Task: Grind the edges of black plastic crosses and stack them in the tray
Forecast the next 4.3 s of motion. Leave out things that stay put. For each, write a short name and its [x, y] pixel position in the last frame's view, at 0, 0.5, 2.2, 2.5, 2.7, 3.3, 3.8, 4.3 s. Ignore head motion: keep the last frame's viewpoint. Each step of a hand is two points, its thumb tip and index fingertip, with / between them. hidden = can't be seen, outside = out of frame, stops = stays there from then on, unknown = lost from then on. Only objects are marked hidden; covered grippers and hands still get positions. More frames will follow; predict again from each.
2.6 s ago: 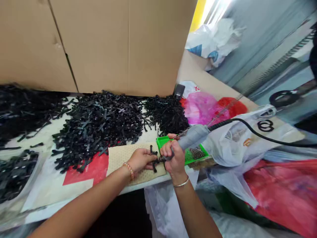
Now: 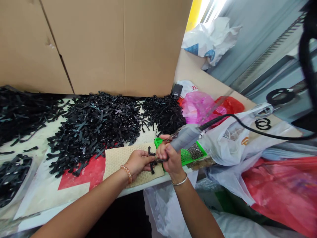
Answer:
grey corded electric screwdriver: [181, 141] [197, 121] hidden hidden [189, 133] [183, 135] stops
left hand: [160, 156]/[153, 160] [157, 162]/[156, 158] unknown
right hand: [168, 143]/[164, 137] [187, 118]/[186, 121] unknown

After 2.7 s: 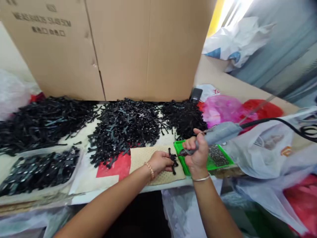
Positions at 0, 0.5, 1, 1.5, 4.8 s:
grey corded electric screwdriver: [213, 138] [207, 139] [206, 138] [205, 139] hidden
left hand: [176, 165]/[175, 161] [178, 165]/[176, 161] [178, 164]/[176, 161] [178, 164]/[176, 161] outside/[14, 170]
right hand: [199, 134]/[195, 132] [191, 137]/[188, 135] [190, 138]/[187, 135] [188, 140]/[185, 136] unknown

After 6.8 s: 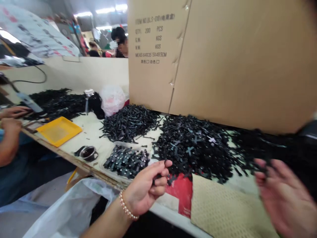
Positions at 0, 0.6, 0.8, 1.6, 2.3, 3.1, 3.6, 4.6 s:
long black plastic strip: [161, 173] [200, 193] [198, 200] [196, 203] [206, 208] [185, 201] [198, 210] [212, 237]
short black plastic strip: [265, 169] [225, 208] [218, 207] [210, 208] [212, 211] [185, 191] [198, 194] [210, 215]
black plastic cross piece: hidden hidden hidden hidden hidden [211, 163] [207, 194] [218, 210]
left hand: [164, 164]/[170, 163] [196, 188]/[196, 188] [197, 191]/[198, 188] [203, 207]/[205, 204] [214, 215]/[209, 212] [190, 191]/[189, 199] [200, 194]/[204, 200] [220, 226]/[215, 232]
right hand: [267, 177]/[276, 163] [236, 214]/[219, 191] [211, 211]/[209, 197] [212, 216]/[214, 197] [211, 223]/[210, 217] [207, 158]/[205, 156] [219, 199]/[211, 192] [223, 215]/[217, 203]

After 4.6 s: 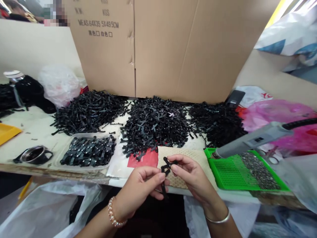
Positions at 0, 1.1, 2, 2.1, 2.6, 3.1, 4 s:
grey corded electric screwdriver: [250, 140] [250, 140] [250, 140] [250, 140] [250, 140] [250, 140] [262, 141]
long black plastic strip: [164, 184] [162, 187] [163, 179] [163, 179] [163, 179] [157, 171] [192, 163]
short black plastic strip: [163, 170] [163, 170] [162, 165] [162, 165] [163, 165] [158, 161] [194, 158]
black plastic cross piece: [169, 165] [169, 165] [166, 161] [166, 160] [167, 160] [163, 163] [196, 166]
left hand: [168, 174]/[167, 181] [167, 175]/[168, 181] [169, 172]/[168, 177] [169, 172]/[168, 177] [169, 172]/[169, 177] [160, 164]/[154, 158] [195, 160]/[196, 162]
right hand: [172, 167]/[169, 160] [172, 166]/[168, 161] [168, 161]/[168, 154] [168, 162]/[168, 154] [167, 161]/[167, 154] [166, 166]/[166, 163] [231, 141]/[239, 132]

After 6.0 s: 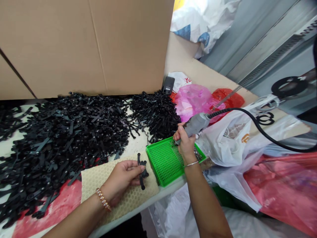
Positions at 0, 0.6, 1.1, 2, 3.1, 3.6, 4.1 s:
grey corded electric screwdriver: [192, 128] [196, 144] [172, 150] [170, 151] [208, 132] [199, 133] [197, 132]
right hand: [179, 125]/[180, 125] [184, 131]/[180, 128] [159, 138]/[158, 135] [157, 140]/[157, 136] [190, 123]/[190, 126] [183, 127]/[183, 129] [182, 126]/[183, 129]

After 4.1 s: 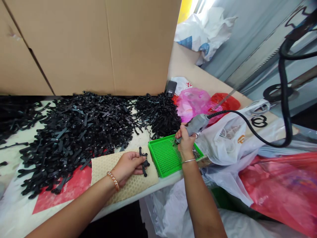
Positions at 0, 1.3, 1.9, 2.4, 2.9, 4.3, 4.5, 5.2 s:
grey corded electric screwdriver: [194, 127] [178, 143] stops
right hand: [182, 124]/[182, 127] [161, 143]/[161, 139] [160, 144]/[160, 141] stops

